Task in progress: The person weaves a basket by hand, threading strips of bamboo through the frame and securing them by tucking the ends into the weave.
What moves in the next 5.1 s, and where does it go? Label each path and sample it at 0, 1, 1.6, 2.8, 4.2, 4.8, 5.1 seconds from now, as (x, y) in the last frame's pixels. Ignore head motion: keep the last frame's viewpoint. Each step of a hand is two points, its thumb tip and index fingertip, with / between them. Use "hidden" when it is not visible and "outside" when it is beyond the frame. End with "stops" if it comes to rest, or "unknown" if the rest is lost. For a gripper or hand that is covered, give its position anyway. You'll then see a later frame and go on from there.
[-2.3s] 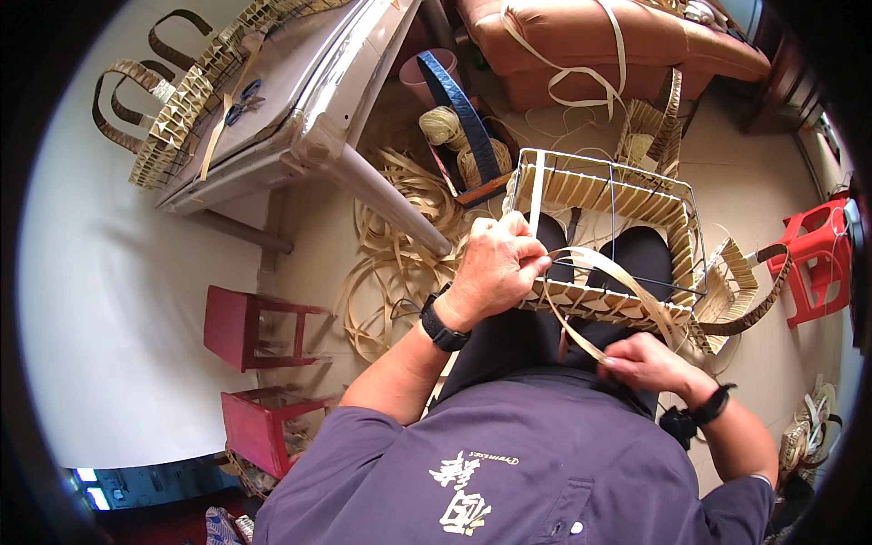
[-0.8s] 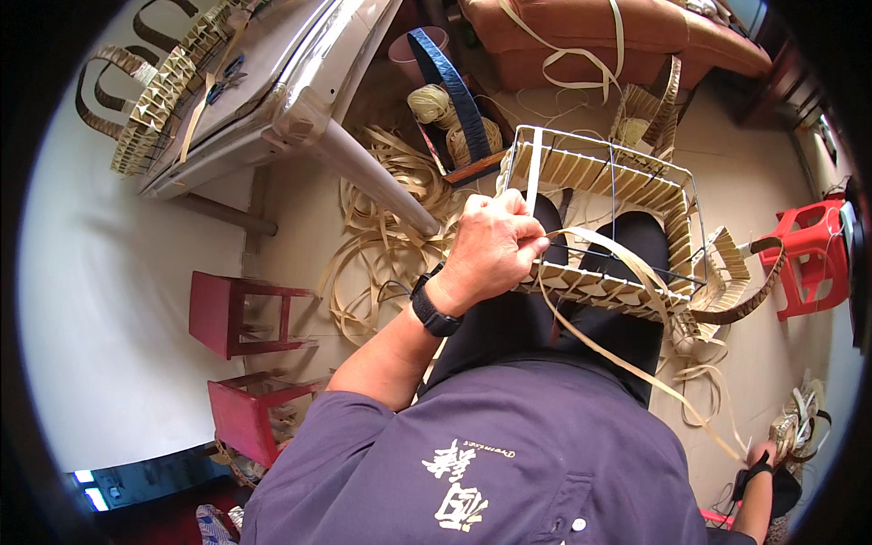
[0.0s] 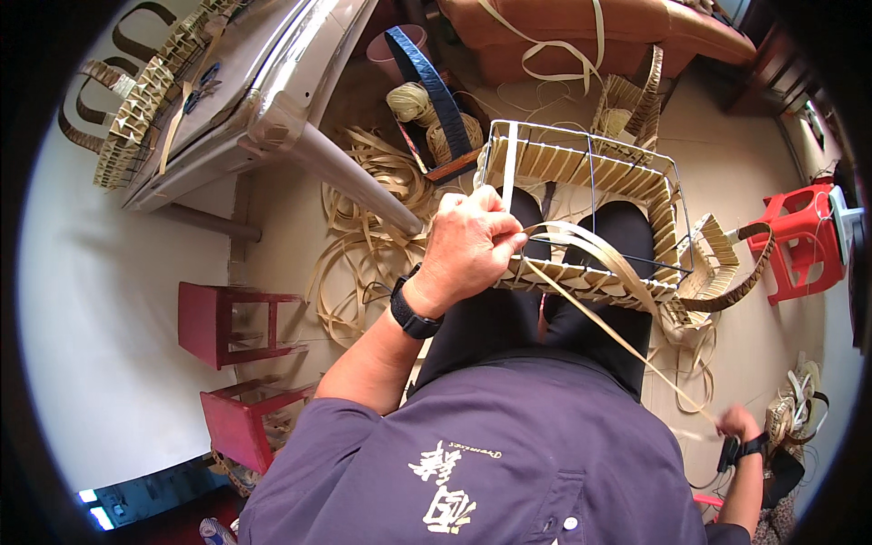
long flat bamboo strip: (606, 330) (607, 334) (585, 335) (641, 345) (599, 319) (552, 344) (584, 321)
left hand: (531, 248)/(527, 243) (525, 247)/(521, 243) (512, 252)/(508, 249) stops
right hand: (728, 427)/(732, 430) (740, 442)/(741, 446) (634, 376)/(628, 381) (727, 421)/(730, 425) (696, 395)/(699, 403) (599, 373)/(588, 362) (676, 395)/(680, 400)

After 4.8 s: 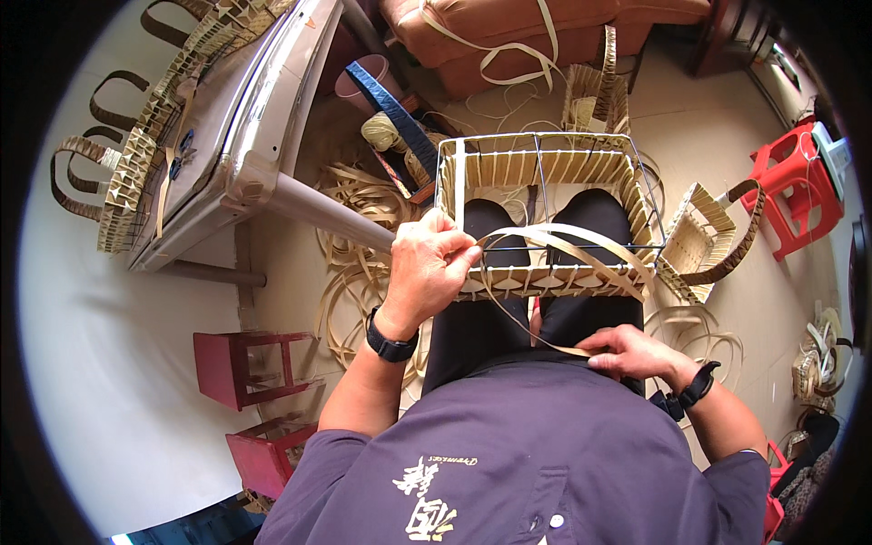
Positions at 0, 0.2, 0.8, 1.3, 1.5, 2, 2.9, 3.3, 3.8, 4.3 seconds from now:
rectangular wire-frame woven basket: (546, 214) (541, 218) (548, 215) (552, 215) (546, 217) (548, 215) (536, 219) (536, 220) (536, 215) (527, 220)
long flat bamboo strip: (545, 343) (578, 315) (556, 339) (610, 343) (590, 346) (604, 328) (583, 332) (561, 235) (524, 228) (528, 226)
left hand: (485, 261)/(480, 255) (483, 265)/(478, 259) (484, 266)/(480, 263) (490, 267)/(484, 265) (485, 268)/(479, 267) (484, 264)/(479, 258) (502, 264)/(497, 259) (507, 262)/(502, 264) (501, 257)/(498, 254) (512, 265)/(514, 254)
right hand: (601, 365)/(590, 354) (693, 371)/(697, 376) (629, 372)/(614, 351) (752, 391)/(752, 388) (726, 362)/(722, 355) (709, 369)/(713, 375) (693, 378)/(680, 366) (701, 347)/(705, 344) (581, 250)/(568, 232) (574, 190)/(583, 193)

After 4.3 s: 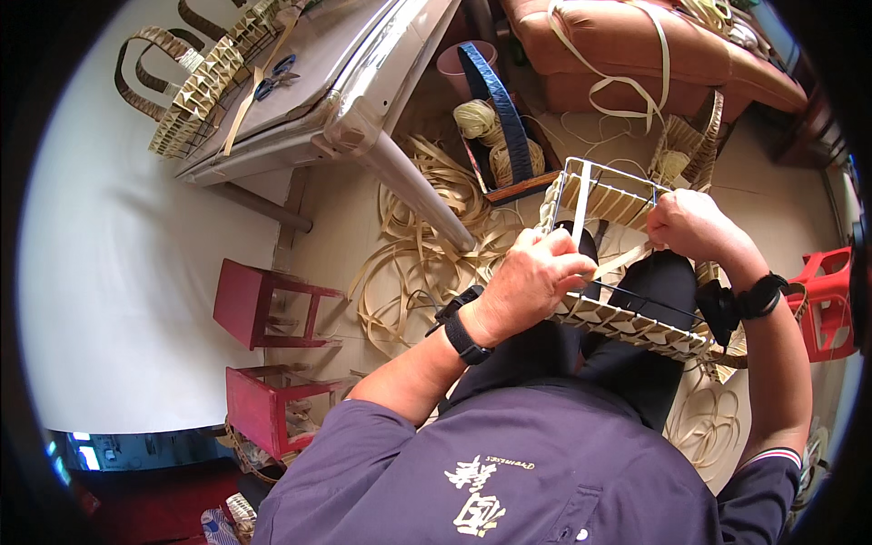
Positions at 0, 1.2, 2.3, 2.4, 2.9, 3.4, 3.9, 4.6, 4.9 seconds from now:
rectangular wire-frame woven basket: (634, 259) (637, 257) (622, 273) (617, 273) (617, 273) (616, 248) (613, 249) (631, 257) (625, 255)
long flat bamboo strip: (620, 260) (632, 264) (677, 264) (720, 261) (603, 195) (600, 227) (603, 244) (603, 247) (613, 244)
left hand: (596, 293)/(601, 283) (584, 295)/(592, 282) (634, 254)/(635, 249) (653, 234)/(648, 229) (633, 147)/(625, 147) (625, 186)/(620, 187) (617, 181)/(612, 184) (622, 201)/(618, 186) (628, 199)/(627, 191)
right hand: (670, 241)/(676, 247) (596, 298)/(588, 307) unknown

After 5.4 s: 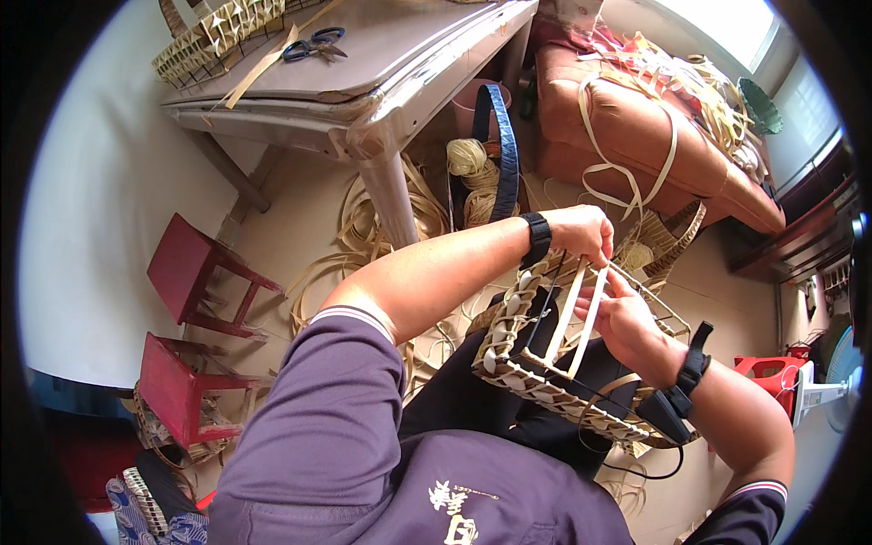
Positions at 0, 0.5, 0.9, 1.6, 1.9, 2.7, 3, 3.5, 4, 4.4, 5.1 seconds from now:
rectangular wire-frame woven basket: (586, 347) (574, 344) (574, 346) (597, 345) (600, 349) (595, 346) (599, 350) (601, 349) stops
long flat bamboo strip: (589, 322) (594, 328) (593, 320) (577, 298) (578, 298) (574, 297) (575, 298) (573, 297) (571, 293) (572, 338) (572, 333)
left hand: (613, 284)/(613, 275) (619, 285)/(619, 276) (614, 281)/(614, 270) (549, 393)/(554, 372) (548, 379)/(552, 365) (536, 392)/(546, 361) (550, 380)/(559, 359) (548, 381)/(545, 369) (547, 372)/(548, 370) (544, 372)/(546, 373) (544, 375)/(544, 380)
right hand: (605, 307)/(603, 273) (603, 273)/(600, 266) (600, 303)/(592, 307) (568, 343)/(562, 341) (567, 348)/(562, 344) (563, 356)/(558, 361) (567, 359)/(556, 358) (566, 352)/(555, 340) (556, 358)/(545, 345) (585, 398)/(580, 369) (540, 393)/(548, 363)

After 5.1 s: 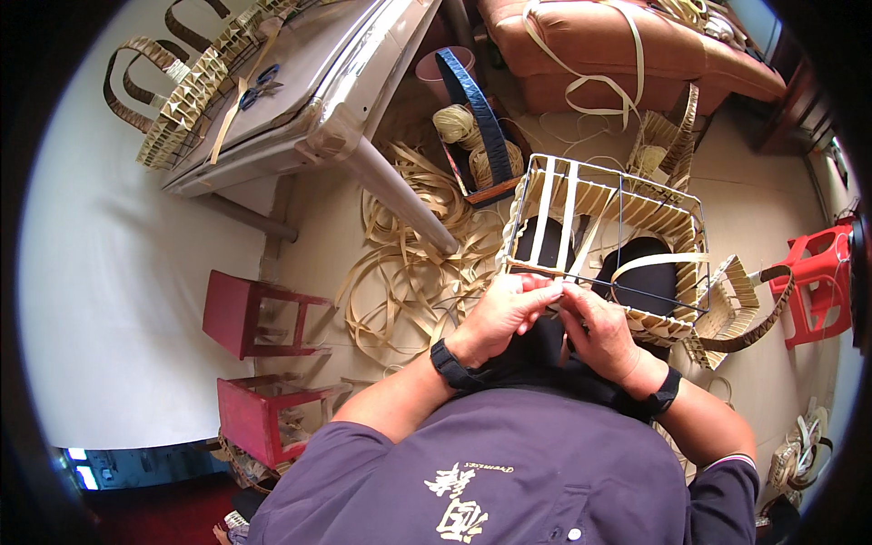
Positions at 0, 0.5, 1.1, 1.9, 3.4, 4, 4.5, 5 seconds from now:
long flat bamboo strip: (583, 251) (593, 259) (587, 260) (651, 288) (665, 279) (663, 270) (693, 178) (602, 208)
left hand: (568, 300)/(573, 307) (555, 291)/(564, 271) (575, 295)/(576, 282) (553, 312)/(567, 302) (548, 323)/(564, 313) (585, 286)/(589, 283) stops
right hand: (574, 321)/(569, 288) (585, 324)/(581, 314) (570, 333)/(557, 310) (702, 261)/(701, 264) (745, 171)/(747, 169) (690, 309)/(686, 297) (753, 162)/(740, 166) (592, 317)/(582, 286)

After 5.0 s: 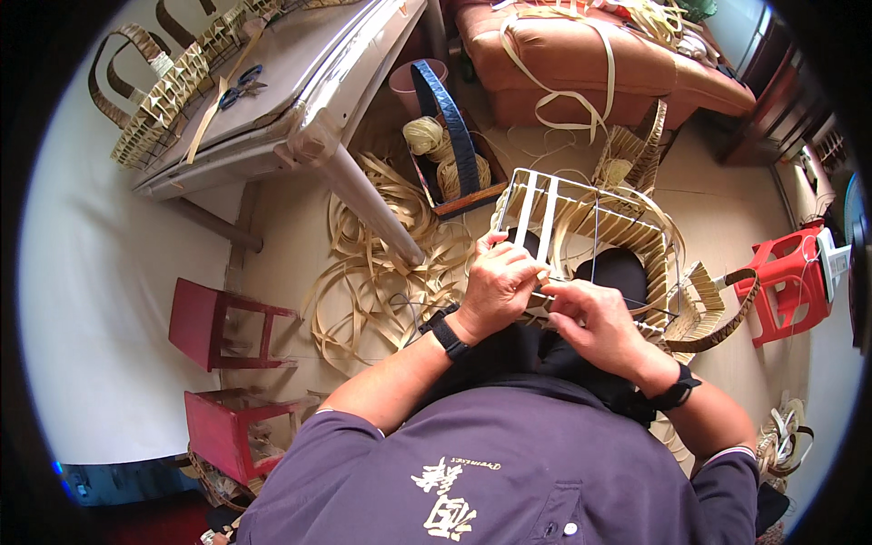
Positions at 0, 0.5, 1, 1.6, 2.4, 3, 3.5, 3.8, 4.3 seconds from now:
long flat bamboo strip: (572, 218) (530, 289) (572, 338) (601, 347) (573, 336) (645, 369) (627, 377) (654, 334) (556, 326)
right hand: (563, 323)/(553, 293) (536, 339)/(535, 332) (628, 441)/(611, 425) (680, 446)/(657, 468) (618, 319)/(605, 317) unknown

